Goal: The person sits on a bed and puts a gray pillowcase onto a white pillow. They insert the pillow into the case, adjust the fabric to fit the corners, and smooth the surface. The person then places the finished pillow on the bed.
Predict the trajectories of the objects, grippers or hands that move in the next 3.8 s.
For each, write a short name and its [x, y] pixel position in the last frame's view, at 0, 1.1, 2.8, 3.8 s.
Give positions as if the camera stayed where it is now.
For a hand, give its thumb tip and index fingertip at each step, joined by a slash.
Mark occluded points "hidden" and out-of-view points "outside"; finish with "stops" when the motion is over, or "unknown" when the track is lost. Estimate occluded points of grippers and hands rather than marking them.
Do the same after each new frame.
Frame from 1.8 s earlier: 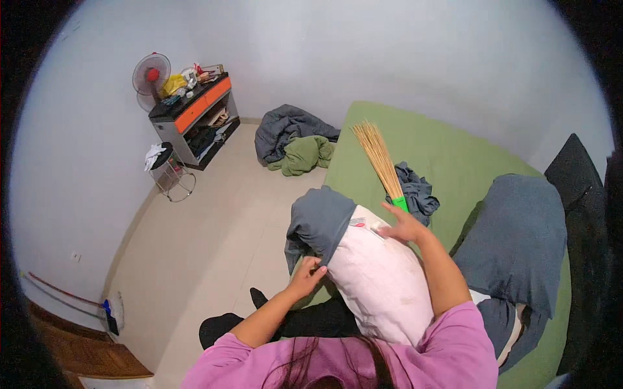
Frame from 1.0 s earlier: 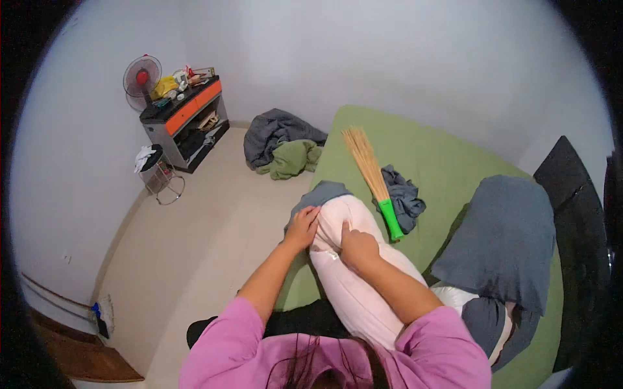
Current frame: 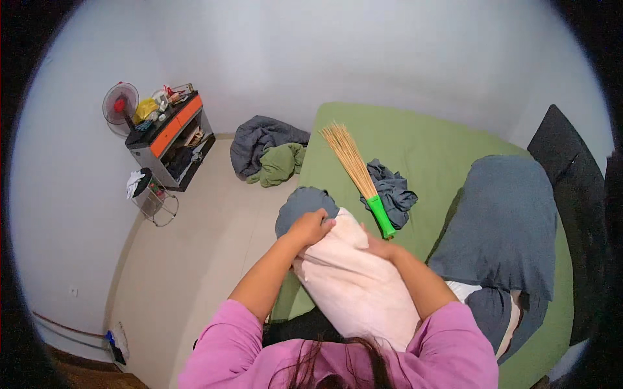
white bolster pillow: [358, 284] [359, 301] [371, 281] [347, 304]
gray pillowcase: [303, 207] [294, 220] [314, 189] [293, 201]
left hand: [329, 221]/[323, 217] [304, 251]/[301, 249] [305, 236]/[301, 222] [331, 228]/[326, 227]
right hand: [355, 245]/[359, 225] [323, 292]/[316, 260] [353, 257]/[358, 217] [306, 269]/[297, 249]

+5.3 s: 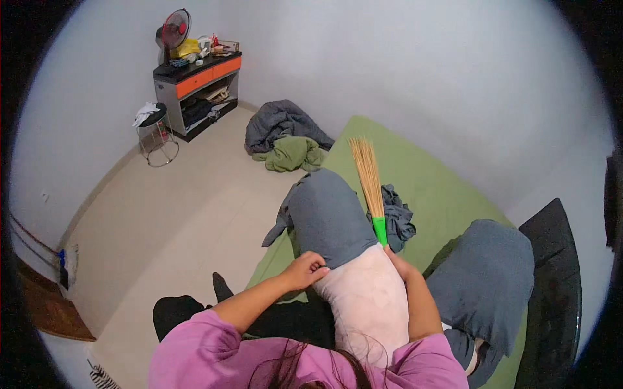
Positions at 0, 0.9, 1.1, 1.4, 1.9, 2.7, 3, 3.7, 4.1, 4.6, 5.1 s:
white bolster pillow: [368, 294] [344, 268] [339, 282] [325, 300] [329, 299] [343, 289] [376, 300] [335, 312] [331, 306] [324, 295] [334, 297]
gray pillowcase: [326, 216] [295, 185] [308, 181] [299, 184] [297, 202] [288, 214] [307, 222] [288, 242] [273, 242] [275, 249] [285, 243]
left hand: [328, 271]/[321, 266] [297, 231]/[298, 218] [305, 215]/[305, 208] [337, 218]/[331, 218] [314, 257]/[307, 255] [298, 275]/[292, 277] [325, 305]/[320, 302] [276, 203]/[268, 197] [290, 217]/[287, 217] [270, 218]/[269, 218] [254, 244]/[253, 245]
right hand: [381, 249]/[374, 256] [290, 267]/[295, 245] [331, 256]/[356, 224] [313, 263]/[317, 243] [335, 245]/[338, 239] [345, 250]/[354, 238] [381, 271]/[383, 251] [326, 299]/[343, 288] [302, 243]/[308, 237] [294, 219]/[291, 215] [304, 223]/[308, 223]

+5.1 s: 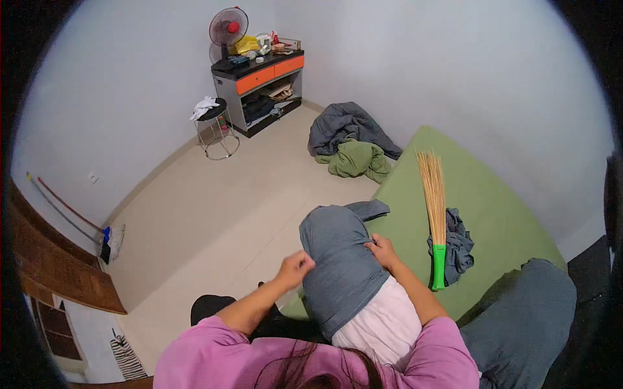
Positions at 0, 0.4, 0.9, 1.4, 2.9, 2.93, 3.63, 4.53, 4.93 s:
white bolster pillow: [380, 323] [389, 323] [400, 324] [396, 327] [376, 333] [376, 335] [379, 317] [401, 333] [397, 343]
gray pillowcase: [341, 263] [336, 261] [351, 259] [349, 253] [357, 252] [358, 253] [350, 247] [357, 254] [352, 251]
left hand: [309, 260]/[308, 260] [299, 243]/[300, 236] [324, 274]/[322, 274] [320, 272]/[317, 267] [364, 231]/[359, 227] [369, 235]/[364, 232] [313, 250]/[310, 242] [325, 206]/[322, 195] [340, 188]/[323, 180]
right hand: [364, 244]/[367, 243] [358, 264]/[358, 237] [386, 276]/[392, 242] [387, 267]/[407, 244] [338, 300]/[338, 295] [337, 300]/[338, 294] [373, 238]/[371, 235] [401, 292]/[395, 277] [394, 300]/[408, 299]

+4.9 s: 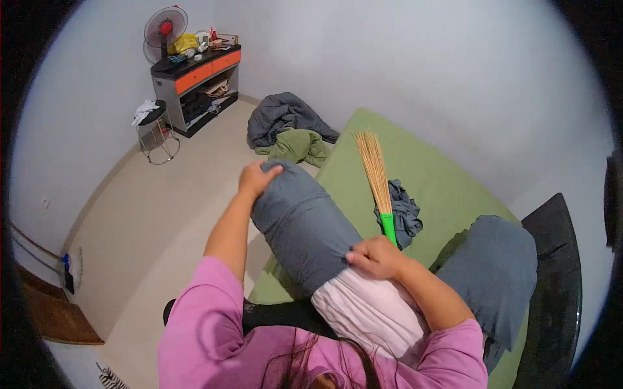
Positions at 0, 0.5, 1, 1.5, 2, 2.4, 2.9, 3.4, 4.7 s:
white bolster pillow: [365, 306] [374, 303] [369, 295] [376, 312] [390, 295] [386, 307] [371, 272] [381, 261] [364, 300]
gray pillowcase: [302, 226] [308, 232] [303, 216] [310, 222] [338, 217] [321, 222] [318, 188] [315, 180] [295, 216]
left hand: [282, 170]/[265, 165] [255, 200]/[243, 188] [262, 219]/[257, 209] [274, 171]/[261, 167] [288, 193]/[276, 185] [332, 275]/[325, 266] [336, 238]/[332, 227] [334, 218]/[330, 214] [340, 265]/[333, 255]
right hand: [350, 264]/[364, 261] [400, 254]/[400, 248] [338, 246]/[337, 242] [368, 279]/[369, 273] [421, 247]/[426, 235] [374, 275]/[385, 243] [373, 240]/[388, 213] [392, 250]/[400, 226] [349, 246]/[353, 241]

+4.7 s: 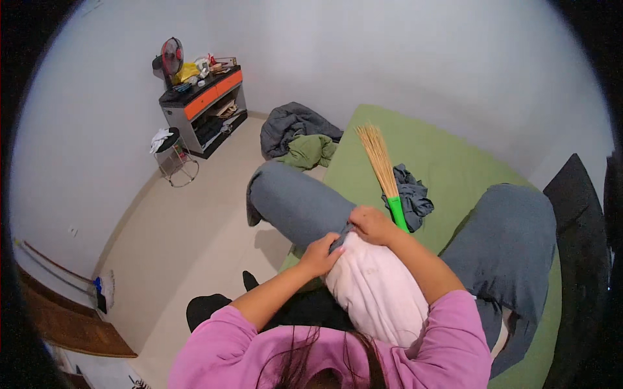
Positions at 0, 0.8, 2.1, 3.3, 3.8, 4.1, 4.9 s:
white bolster pillow: [372, 282] [375, 280] [332, 281] [345, 274] [343, 276] [368, 292] [369, 298]
gray pillowcase: [297, 206] [299, 220] [318, 265] [322, 263] [322, 261] [351, 262] [352, 264]
left hand: [344, 248]/[338, 239] [273, 220]/[263, 225] [286, 237]/[284, 236] [276, 275]/[276, 276] [274, 238]/[277, 246] [303, 211]/[313, 225] [331, 196]/[329, 195]
right hand: [351, 229]/[354, 224] [351, 240]/[356, 236] [299, 221]/[295, 216] [305, 227]/[299, 211] [315, 216]/[326, 202] [371, 245]/[380, 238] [343, 262]/[350, 230]

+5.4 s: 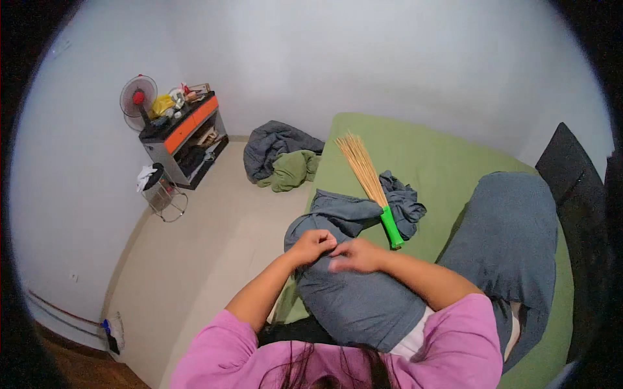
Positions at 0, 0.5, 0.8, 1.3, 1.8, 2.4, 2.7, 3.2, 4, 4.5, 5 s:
white bolster pillow: [375, 311] [370, 305] [373, 305] [373, 298] [377, 291] [380, 297] [374, 311] [396, 317] [345, 233] [355, 246] [345, 233]
gray pillowcase: [350, 287] [349, 280] [355, 279] [353, 276] [354, 274] [355, 271] [350, 286] [365, 284] [308, 256] [316, 267] [307, 252]
left hand: [337, 247]/[335, 248] [299, 239]/[299, 232] [318, 277]/[316, 277] [298, 251]/[294, 247] [296, 270]/[290, 261] [319, 278]/[318, 278] [324, 220]/[319, 211] [310, 236]/[301, 230] [273, 280]/[259, 275] [274, 314]/[265, 304] [264, 271]/[249, 262]
right hand: [336, 266]/[338, 259] [344, 238]/[346, 242] [349, 241]/[354, 230] [342, 231]/[344, 226] [354, 242]/[346, 219] [354, 245]/[346, 232] [334, 283]/[328, 274] [450, 310]/[470, 317] [390, 224]/[400, 215] [293, 262]/[299, 256] [333, 244]/[351, 236]

